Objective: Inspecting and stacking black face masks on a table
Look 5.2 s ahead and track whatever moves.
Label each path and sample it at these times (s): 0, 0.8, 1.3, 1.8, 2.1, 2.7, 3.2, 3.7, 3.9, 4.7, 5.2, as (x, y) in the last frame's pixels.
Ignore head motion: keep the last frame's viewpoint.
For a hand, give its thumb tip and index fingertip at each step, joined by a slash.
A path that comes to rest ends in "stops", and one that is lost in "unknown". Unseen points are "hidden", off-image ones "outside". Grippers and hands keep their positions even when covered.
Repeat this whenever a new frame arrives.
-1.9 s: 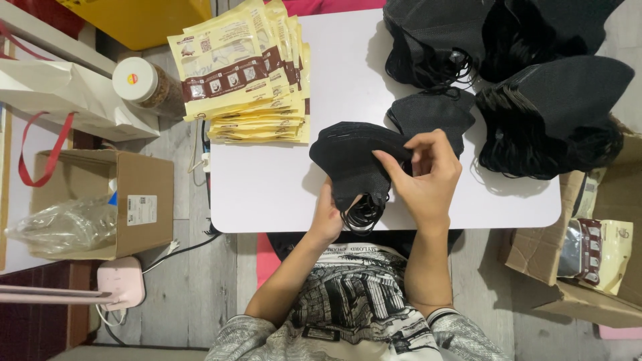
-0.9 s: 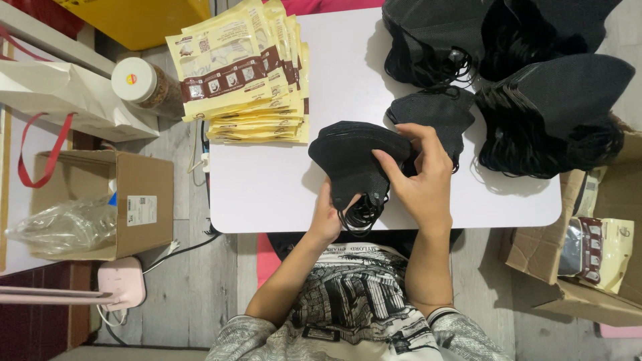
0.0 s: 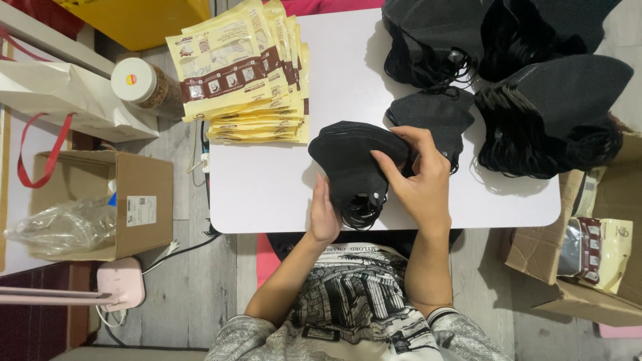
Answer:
left hand: (318, 177)/(346, 159) (360, 188)/(354, 163) (366, 185)/(360, 166) (370, 189)/(361, 167) (370, 187)/(363, 166) (371, 189)/(361, 168) (370, 186)/(358, 167) stops
right hand: (375, 149)/(393, 133) (376, 150)/(394, 131) (379, 149)/(395, 132) (382, 147)/(399, 131) (381, 146)/(400, 130) (380, 146)/(401, 131) (403, 139)/(421, 122) (433, 125)/(446, 119) (429, 126)/(443, 115) (424, 133)/(442, 108) (420, 136)/(444, 108)

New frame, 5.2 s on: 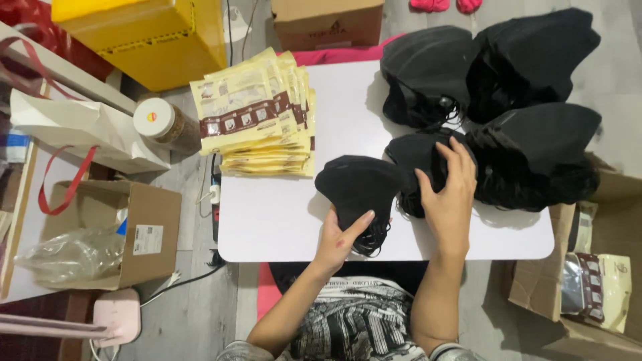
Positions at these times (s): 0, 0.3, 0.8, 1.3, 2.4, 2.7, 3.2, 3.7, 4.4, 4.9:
single black face mask: (421, 158) (421, 158) (420, 156) (419, 155) (425, 159) (430, 165) (439, 173) (440, 188) (401, 235) (383, 244)
right hand: (417, 171)/(437, 147) (418, 170)/(437, 145) (417, 169)/(437, 146) (421, 170)/(437, 146) (424, 171)/(447, 170) (433, 174)/(449, 181) (466, 174)/(471, 166) (464, 184)/(488, 164) (426, 208)/(419, 207) (407, 228)/(406, 222)

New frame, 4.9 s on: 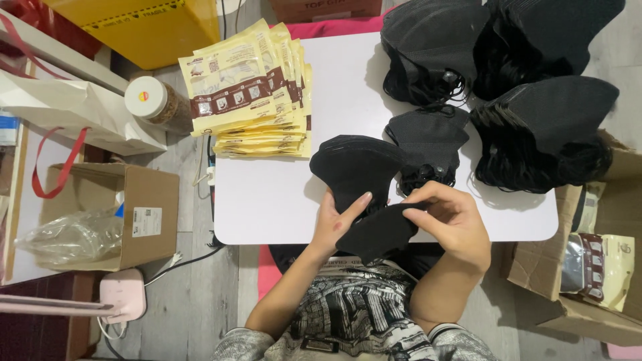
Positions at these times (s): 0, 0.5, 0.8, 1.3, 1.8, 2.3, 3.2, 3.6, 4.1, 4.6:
stack of black face masks: (356, 172) (359, 160) (360, 162) (359, 162) (361, 162) (361, 168) (362, 175) (360, 183) (361, 210) (347, 199)
single black face mask: (381, 231) (370, 199) (368, 191) (366, 184) (365, 202) (363, 183) (362, 180) (360, 185) hidden hidden
left hand: (371, 194)/(355, 182) (363, 201)/(355, 186) (367, 203)/(353, 181) (360, 207)/(347, 186) (366, 211)/(354, 186) (359, 220)/(353, 189) (374, 205)/(354, 186) (362, 216)/(356, 186) (356, 220)/(348, 193) (353, 217)/(347, 182)
right hand: (407, 212)/(406, 205) (401, 186)/(408, 186) (393, 174)/(404, 180) (391, 167)/(405, 177) (395, 188)/(402, 193) (388, 164)/(400, 174) (386, 164)/(403, 175) (385, 169)/(403, 146) (366, 215)/(384, 173) (340, 220)/(353, 163)

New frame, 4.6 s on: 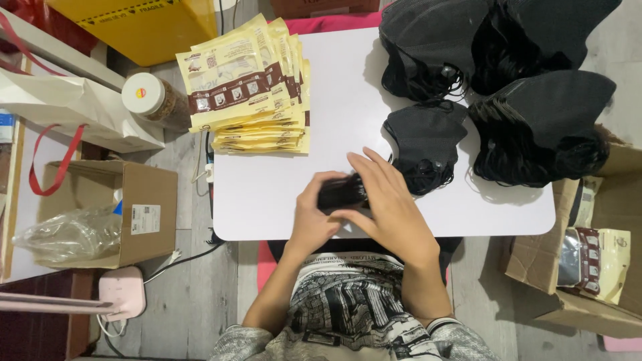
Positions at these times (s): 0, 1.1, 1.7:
stack of black face masks: (343, 194) (344, 193) (353, 202)
left hand: (349, 212)/(343, 177) (356, 203)/(350, 185) (346, 216)/(337, 194)
right hand: (336, 215)/(348, 157) (352, 203)/(348, 182) (362, 210)/(370, 193)

